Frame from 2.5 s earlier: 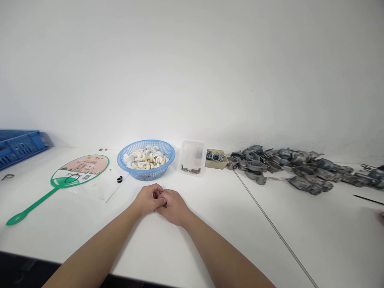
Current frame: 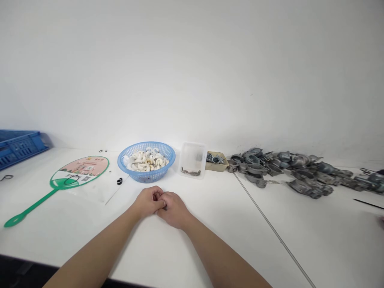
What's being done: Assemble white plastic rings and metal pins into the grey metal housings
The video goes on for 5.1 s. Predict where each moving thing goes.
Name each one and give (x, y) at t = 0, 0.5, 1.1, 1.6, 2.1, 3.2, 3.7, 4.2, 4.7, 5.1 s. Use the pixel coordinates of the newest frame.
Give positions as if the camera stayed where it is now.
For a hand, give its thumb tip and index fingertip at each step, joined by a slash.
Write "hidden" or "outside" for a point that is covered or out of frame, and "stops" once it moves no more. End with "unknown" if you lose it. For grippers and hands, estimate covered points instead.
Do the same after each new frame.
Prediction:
grey metal housing: hidden hidden hidden hidden hidden hidden hidden hidden (65, 168) (74, 163)
left hand: (163, 203)/(164, 199) (163, 203)/(164, 198) (162, 203)/(163, 199) (162, 203)/(164, 198) (162, 203)/(163, 198) (155, 205)/(162, 199) (154, 205)/(162, 198) (160, 202)/(163, 197) (141, 174)/(140, 172) (87, 165)/(75, 158)
right hand: (159, 209)/(162, 217) (159, 209)/(160, 210) (162, 207)/(163, 210) (160, 208)/(161, 211) (157, 209)/(161, 208) (159, 207)/(160, 210) (155, 210)/(157, 206) (157, 209)/(160, 207) (159, 197)/(158, 194) (159, 196)/(159, 192)

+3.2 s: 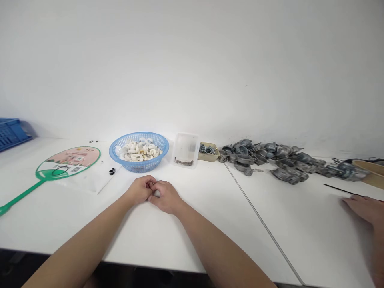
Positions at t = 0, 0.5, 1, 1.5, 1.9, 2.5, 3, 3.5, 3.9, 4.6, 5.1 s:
grey metal housing: hidden hidden hidden (52, 157) (63, 153) (77, 164) (167, 181) (172, 184) (175, 182) (170, 191) (171, 187)
left hand: (148, 192)/(156, 187) (148, 192)/(156, 186) (154, 189)/(157, 185) (135, 163)/(133, 161) (78, 154)/(63, 148) (84, 165)/(77, 160) (167, 183)/(164, 170) (173, 192)/(173, 175) (176, 192)/(177, 178) (170, 191)/(173, 187) (171, 185)/(170, 181)
right hand: (153, 194)/(154, 197) (149, 197)/(151, 194) (151, 196)/(154, 194) (153, 185)/(152, 182) (153, 184)/(153, 181) (153, 189)/(153, 183) (174, 190)/(172, 171) (179, 182)/(176, 175) (183, 176)/(173, 179) (174, 199)/(169, 177) (169, 194)/(173, 177)

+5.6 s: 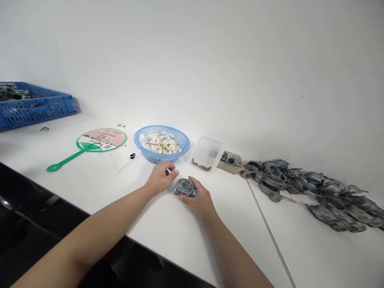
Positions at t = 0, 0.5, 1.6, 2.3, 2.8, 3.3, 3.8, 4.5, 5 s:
white plastic ring: hidden hidden hidden (188, 184) (182, 185) (184, 182) (183, 188) stops
left hand: (176, 171)/(174, 171) (162, 139)/(163, 137) (162, 139)/(160, 136) (187, 193)/(189, 189) (184, 193)/(183, 186) (183, 178)/(185, 177) (185, 181)/(187, 182) (179, 194)/(188, 182) (181, 189)/(188, 182)

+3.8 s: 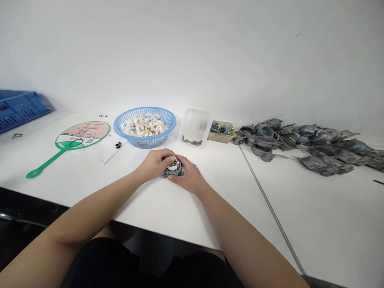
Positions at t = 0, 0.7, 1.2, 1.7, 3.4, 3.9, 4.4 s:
left hand: (174, 158)/(176, 159) (170, 171)/(178, 158) (171, 167)/(178, 159) (173, 168)/(177, 159) (176, 174)/(177, 157) stops

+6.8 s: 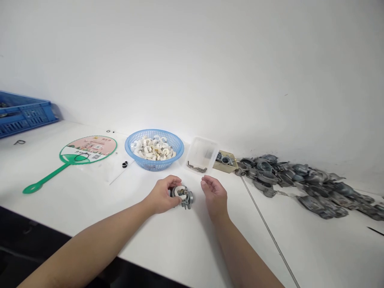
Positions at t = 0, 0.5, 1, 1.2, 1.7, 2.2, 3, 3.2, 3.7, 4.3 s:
thin metal pin: hidden hidden hidden hidden hidden hidden (200, 196) (193, 196) (193, 197) (191, 200)
right hand: (202, 181)/(203, 177) (197, 164)/(195, 160) (192, 163)/(190, 162) (193, 164)/(189, 162) (193, 164)/(189, 162) (193, 159)/(189, 160) (200, 192)/(203, 193) (194, 195)/(196, 197) stops

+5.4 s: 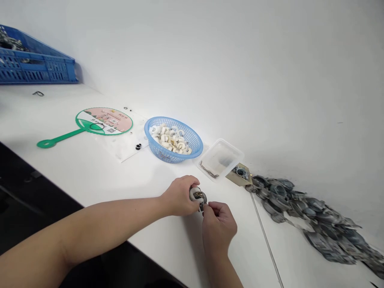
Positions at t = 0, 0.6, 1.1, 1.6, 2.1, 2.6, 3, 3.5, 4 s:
right hand: (206, 204)/(207, 204) (205, 204)/(205, 204) (201, 201)/(202, 200) (201, 200)/(204, 192) (202, 202)/(200, 192) (199, 204)/(202, 194) (199, 204)/(201, 195) (200, 203)/(204, 193) (200, 203)/(204, 191)

